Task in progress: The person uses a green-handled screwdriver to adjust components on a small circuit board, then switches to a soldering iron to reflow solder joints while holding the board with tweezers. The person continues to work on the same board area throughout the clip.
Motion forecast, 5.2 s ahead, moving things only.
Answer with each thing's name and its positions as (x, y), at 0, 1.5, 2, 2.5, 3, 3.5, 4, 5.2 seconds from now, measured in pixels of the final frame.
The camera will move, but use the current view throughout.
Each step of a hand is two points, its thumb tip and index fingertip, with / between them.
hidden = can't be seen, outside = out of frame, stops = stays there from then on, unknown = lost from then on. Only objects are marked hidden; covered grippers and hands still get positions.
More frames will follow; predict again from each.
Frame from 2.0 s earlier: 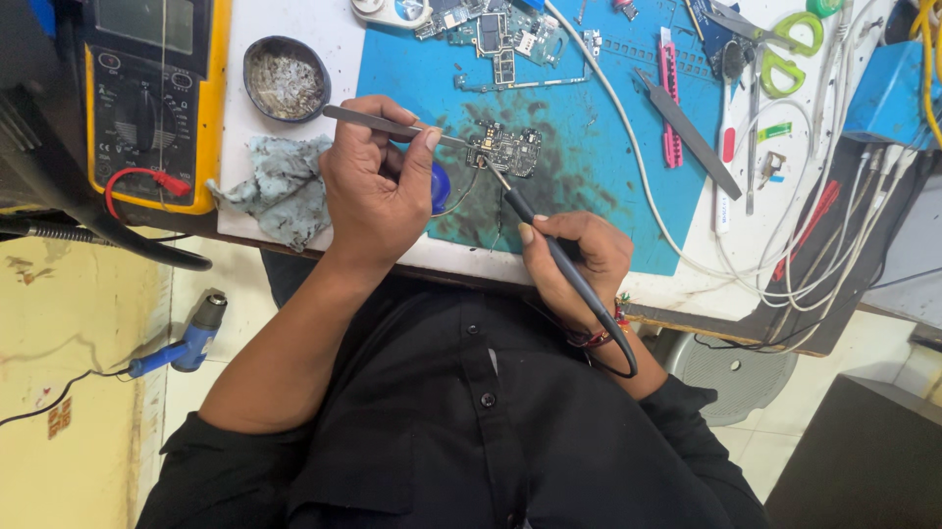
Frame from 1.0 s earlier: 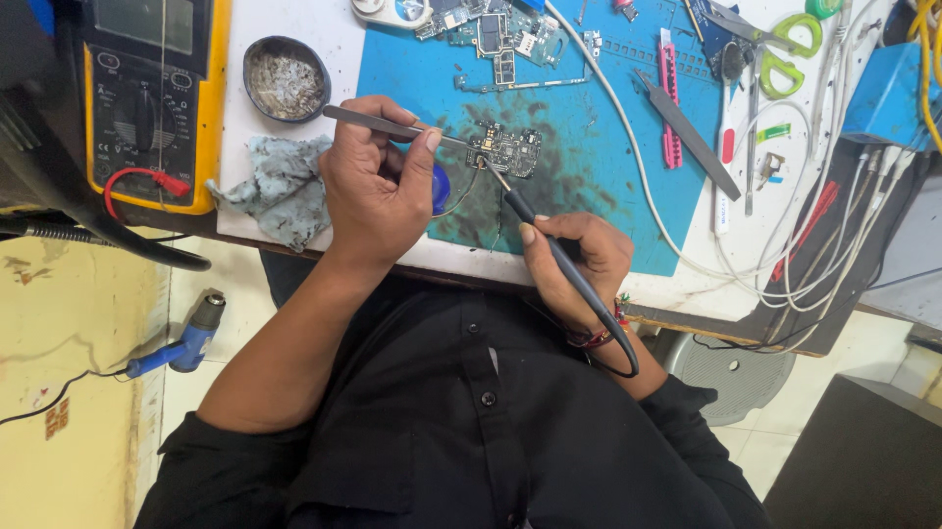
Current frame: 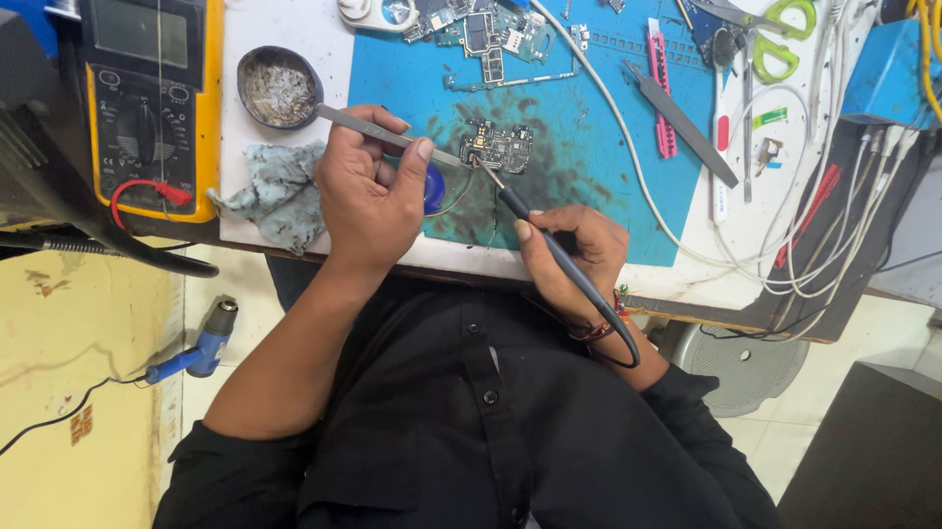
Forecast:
metal tweezers: (395, 138) (393, 113) (403, 119) (399, 118) (398, 118) (396, 118) (396, 118) (400, 112)
left hand: (424, 141)/(397, 125) (418, 119)/(385, 85) (422, 129)/(396, 89) (420, 127)/(392, 87) (419, 128)/(392, 89) (417, 125)/(387, 85) (417, 126)/(390, 88) (424, 119)/(390, 81)

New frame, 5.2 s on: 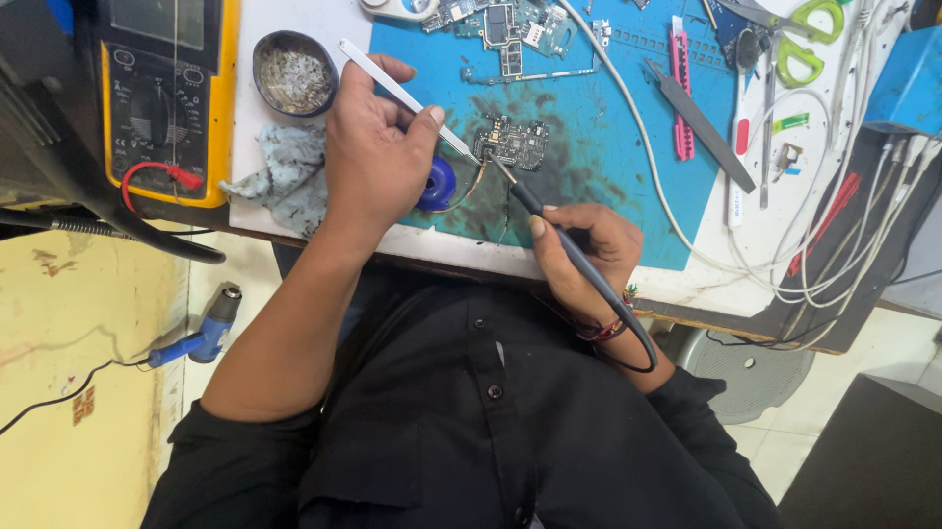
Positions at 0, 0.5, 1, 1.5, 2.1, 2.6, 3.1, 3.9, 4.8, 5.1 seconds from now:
left hand: (435, 111)/(401, 71) (434, 112)/(401, 73) (429, 111)/(396, 76) (429, 114)/(392, 87) (426, 111)/(390, 86) (427, 109)/(389, 86) (426, 111)/(390, 87) (426, 112)/(390, 88) (435, 120)/(400, 97) (435, 120)/(400, 96)

